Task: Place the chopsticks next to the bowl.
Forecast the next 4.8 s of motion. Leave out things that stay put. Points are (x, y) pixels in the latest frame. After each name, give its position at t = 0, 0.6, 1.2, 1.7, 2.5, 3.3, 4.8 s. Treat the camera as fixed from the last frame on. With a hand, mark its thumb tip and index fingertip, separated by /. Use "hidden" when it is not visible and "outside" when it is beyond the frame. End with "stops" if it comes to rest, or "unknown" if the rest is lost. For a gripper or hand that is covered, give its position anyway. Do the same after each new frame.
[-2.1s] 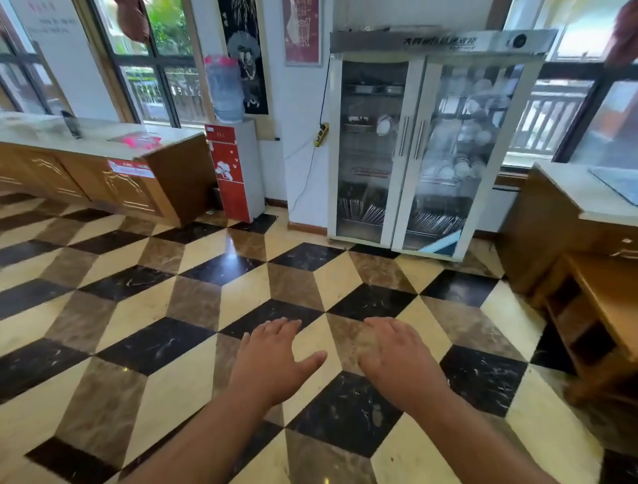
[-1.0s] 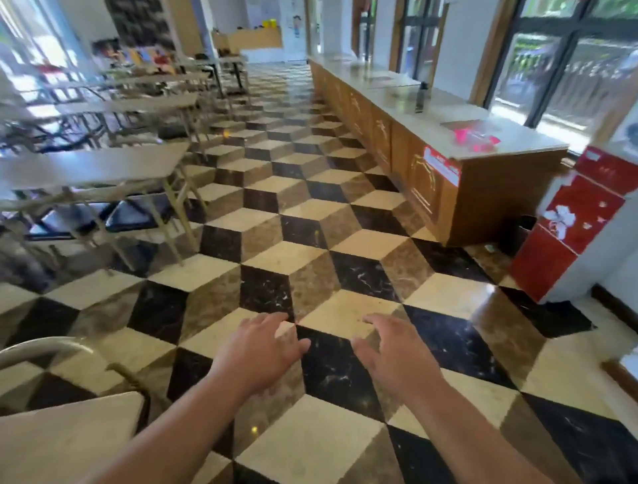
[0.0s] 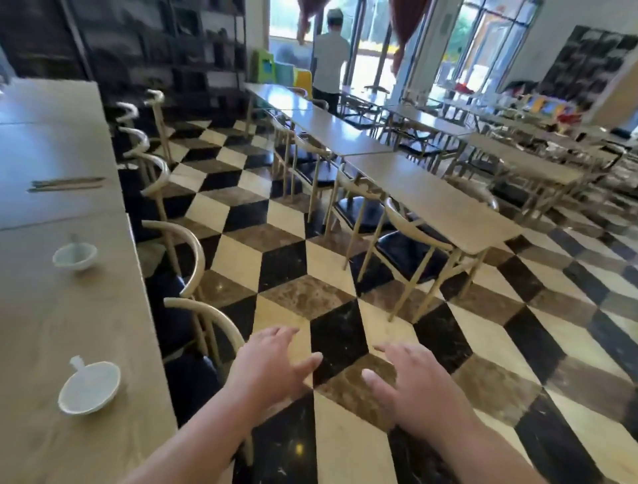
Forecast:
bundle of wooden chopsticks: (67, 184) (67, 184) (67, 184) (67, 184) (67, 184) (66, 184) (67, 211)
left hand: (325, 352)/(299, 320) (275, 267)/(231, 269) (237, 184)/(211, 188) (203, 150)/(180, 154) (122, 136)/(102, 144) (65, 177)/(74, 184) (37, 189)/(28, 190)
right hand: (365, 363)/(372, 336) (308, 244)/(294, 226) (256, 161)/(248, 152) (224, 136)/(217, 131) (131, 121)/(121, 120) (80, 177)/(74, 170) (88, 204)/(92, 196)

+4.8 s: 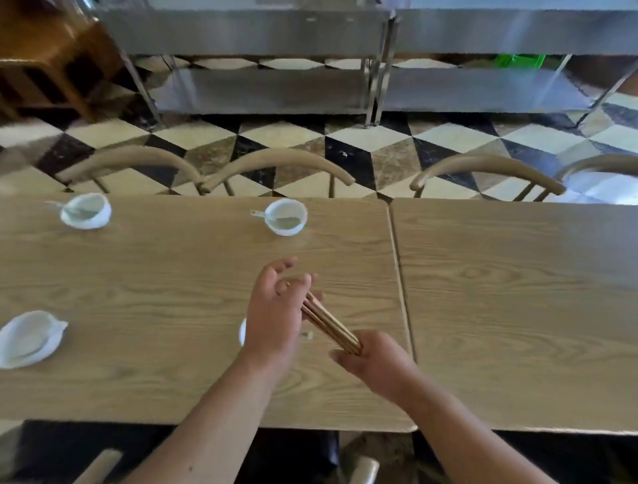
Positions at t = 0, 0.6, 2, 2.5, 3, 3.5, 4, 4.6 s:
bundle of wooden chopsticks: (327, 320) (263, 327) (262, 326) (122, 318) (35, 327) (12, 344) outside outside
pair of wooden chopsticks: hidden hidden (328, 338) (281, 313) stops
pair of wooden chopsticks: hidden hidden hidden hidden hidden (70, 324) (108, 347) (95, 330)
left hand: (305, 277)/(301, 265) (251, 285)/(269, 310) (261, 285)/(269, 298) (119, 278)/(129, 289) (42, 283)/(54, 295) (20, 306)/(38, 317) outside/(10, 318) outside
right hand: (333, 355)/(357, 365) (247, 296)/(237, 320) (326, 336)/(318, 335) (145, 301)/(145, 311) (20, 326)/(12, 332) (15, 330)/outside (70, 344)/(70, 354) outside

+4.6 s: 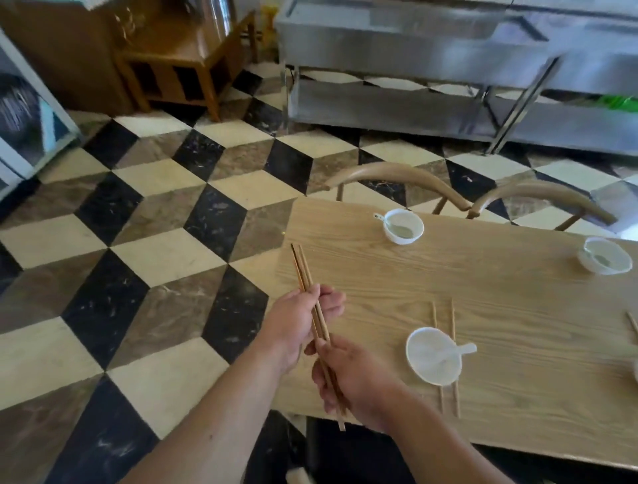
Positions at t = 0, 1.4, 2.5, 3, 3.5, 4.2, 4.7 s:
bundle of wooden chopsticks: (319, 331) (192, 57) (402, 40) (463, 77) (412, 131) (439, 202) (601, 211)
pair of wooden chopsticks: hidden hidden hidden hidden (393, 164) (373, 245) (373, 245)
left hand: (312, 289)/(328, 297) (206, 74)/(205, 85) (398, 55)/(391, 60) (452, 77)/(444, 82) (403, 125)/(397, 124) (431, 197)/(426, 195) (586, 207)/(582, 199)
right hand: (322, 340)/(309, 358) (197, 91)/(187, 97) (387, 59)/(384, 63) (444, 75)/(442, 80) (397, 123)/(397, 124) (374, 209)/(376, 206) (581, 195)/(581, 195)

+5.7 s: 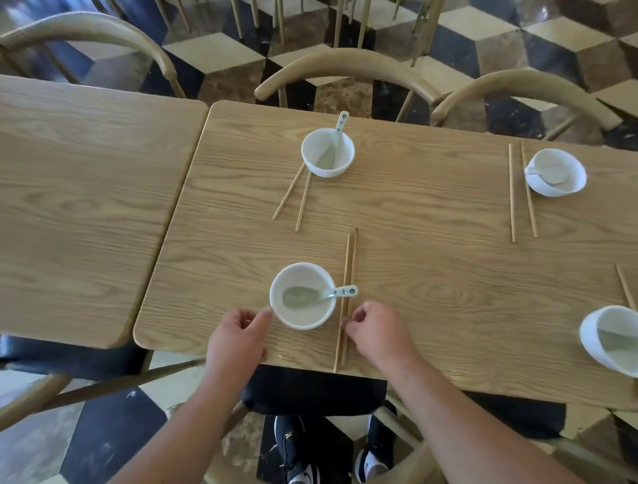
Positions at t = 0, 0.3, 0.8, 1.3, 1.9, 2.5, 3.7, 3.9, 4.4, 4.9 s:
pair of wooden chopsticks: (628, 294) (628, 294) (628, 294) (628, 294) (628, 294) (628, 294) (636, 328) outside outside outside
left hand: (269, 307)/(263, 323) (277, 315)/(271, 337) (342, 345)/(340, 340) (336, 343)/(342, 341) (333, 345)/(339, 346) (340, 349)/(342, 354) outside/(637, 383) outside outside outside
right hand: (344, 317)/(355, 326) (336, 321)/(349, 326) (344, 333)/(351, 336) (347, 344)/(347, 346) (349, 341)/(348, 345) (361, 343)/(360, 349) outside outside outside outside

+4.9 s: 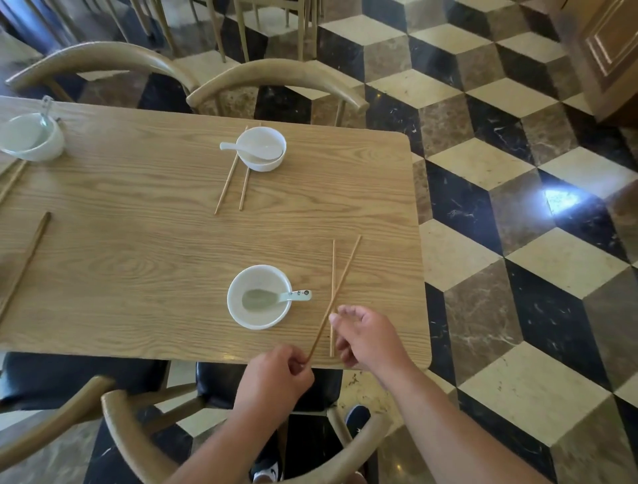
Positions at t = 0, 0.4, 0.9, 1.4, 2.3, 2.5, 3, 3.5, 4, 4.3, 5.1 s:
pair of wooden chopsticks: (333, 298) (371, 277) (329, 289) (319, 293) (311, 292) (310, 292) (309, 291) (311, 291) (311, 291) (318, 267) (318, 267)
left hand: (309, 368)/(305, 367) (344, 338)/(324, 331) (310, 340)/(306, 342) (306, 337)/(309, 340) (302, 338)/(306, 341) (302, 338)/(306, 341) (304, 339)/(306, 341) (302, 337)/(305, 339) (301, 337)/(304, 338) (317, 334)/(311, 361) outside
right hand: (332, 314)/(336, 309) (395, 259)/(386, 257) (356, 285)/(344, 263) (318, 330)/(319, 332) (316, 329)/(314, 333) (316, 330)/(313, 334) (318, 331)/(315, 335) (320, 331)/(313, 334) (318, 329)/(313, 334) (341, 318)/(338, 336) outside

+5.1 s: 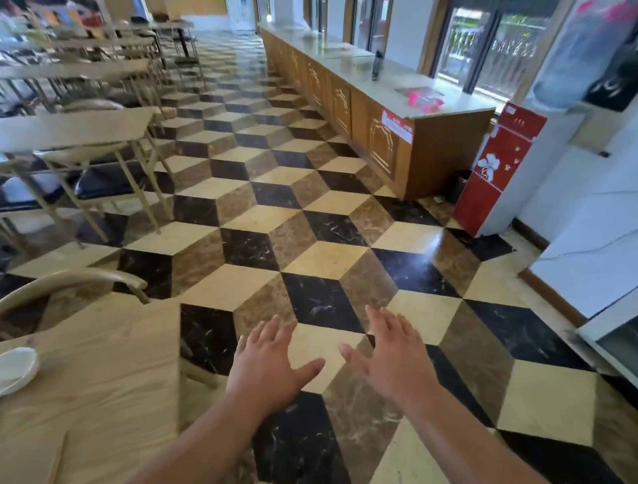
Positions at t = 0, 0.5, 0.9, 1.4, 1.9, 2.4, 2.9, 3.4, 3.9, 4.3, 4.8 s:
left hand: (324, 350)/(291, 311) (256, 223)/(235, 214) (207, 158)/(188, 156) (142, 130)/(120, 135) (20, 138)/outside outside outside outside (11, 345)/(24, 346) outside/(7, 346) outside
right hand: (341, 341)/(369, 301) (278, 221)/(292, 208) (231, 154)/(240, 151) (162, 124)/(165, 124) (40, 123)/(40, 124) outside outside outside outside outside outside

